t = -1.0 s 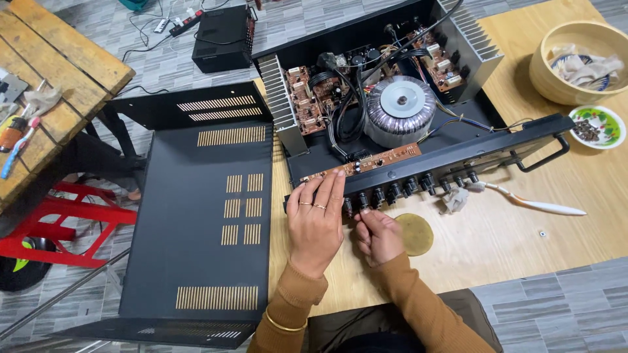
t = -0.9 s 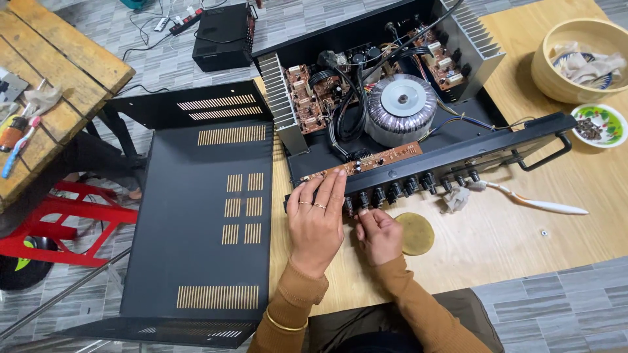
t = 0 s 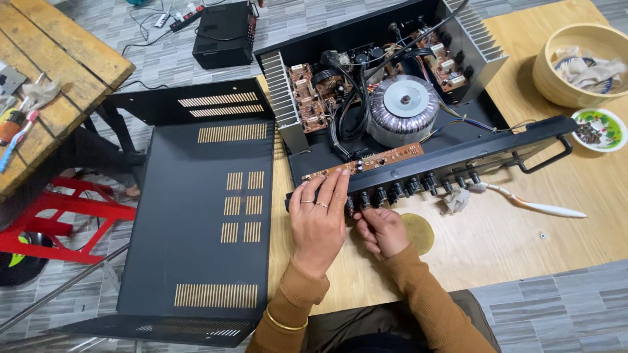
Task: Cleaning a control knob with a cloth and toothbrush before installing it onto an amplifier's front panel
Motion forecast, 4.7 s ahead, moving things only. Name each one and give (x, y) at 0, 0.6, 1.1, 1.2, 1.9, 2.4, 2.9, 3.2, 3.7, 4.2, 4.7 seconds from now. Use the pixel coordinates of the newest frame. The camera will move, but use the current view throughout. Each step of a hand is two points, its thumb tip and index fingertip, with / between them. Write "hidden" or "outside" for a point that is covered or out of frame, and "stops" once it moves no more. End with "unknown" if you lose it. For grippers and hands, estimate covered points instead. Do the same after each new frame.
small black control knob: (366, 207) (365, 207) (367, 205) (368, 205) (367, 205) (371, 206) (391, 242) (393, 261) (391, 288) (383, 271) (398, 285)
small crumpled grey-white cloth: (457, 201) (457, 201) (457, 201) (457, 201) (457, 201) (457, 201) (457, 201) (457, 201) (457, 201) (454, 204) (422, 278)
left hand: (343, 195)/(348, 171) (338, 195)/(354, 171) (338, 195)/(354, 171) (337, 194)/(353, 170) (338, 196)/(354, 170) (336, 196)/(355, 172) (337, 195)/(353, 174) (380, 257)/(375, 231) (392, 289)/(395, 274) (383, 276)/(386, 261) (396, 288)/(393, 278)
right hand: (364, 205)/(357, 215) (363, 205)/(355, 215) (364, 206)/(357, 214) (363, 207)/(357, 218) (363, 205)/(353, 220) (368, 208)/(360, 213) (394, 247)/(380, 248) (397, 266)/(380, 262) (404, 292)/(384, 270) (462, 207)/(463, 200) (431, 280)/(422, 266)

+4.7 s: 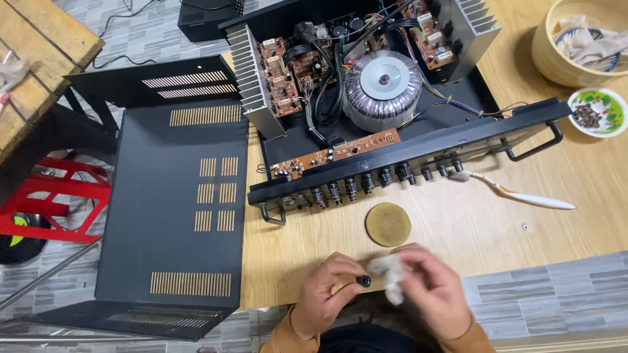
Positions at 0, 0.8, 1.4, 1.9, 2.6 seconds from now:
small black control knob: (364, 281) (371, 296) (367, 314) (358, 299) (348, 283)
small crumpled grey-white cloth: (389, 275) (376, 290) (370, 307) (367, 291) (419, 273)
left hand: (362, 285)/(360, 273) (371, 303)/(366, 291) (367, 318)/(363, 306) (360, 288)/(359, 295) (343, 266)/(339, 305)
right hand: (400, 275)/(393, 260) (381, 295)/(374, 297) (372, 314)/(371, 325) (375, 295)/(374, 288) (432, 279)/(431, 276)

